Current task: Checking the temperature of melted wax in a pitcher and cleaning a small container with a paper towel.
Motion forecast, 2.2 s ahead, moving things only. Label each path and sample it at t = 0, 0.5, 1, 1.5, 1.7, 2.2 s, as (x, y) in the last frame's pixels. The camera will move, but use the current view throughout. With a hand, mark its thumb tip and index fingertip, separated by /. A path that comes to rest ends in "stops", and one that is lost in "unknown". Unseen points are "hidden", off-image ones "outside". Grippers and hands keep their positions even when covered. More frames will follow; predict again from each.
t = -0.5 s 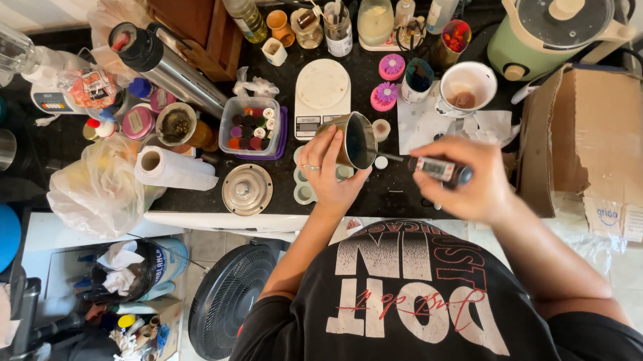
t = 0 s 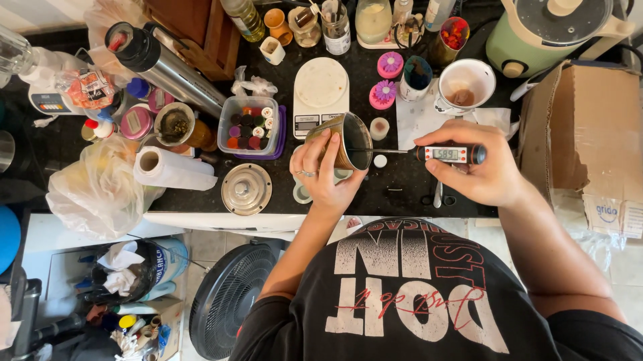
digital probe thermometer: (445, 153) (419, 185) (421, 170) (421, 176) (423, 173) (437, 175)
right hand: (424, 161)/(419, 141) (404, 185)/(398, 167) (402, 171)/(402, 154) (405, 177)/(405, 162) (406, 173)/(405, 159) (420, 178)/(416, 162)

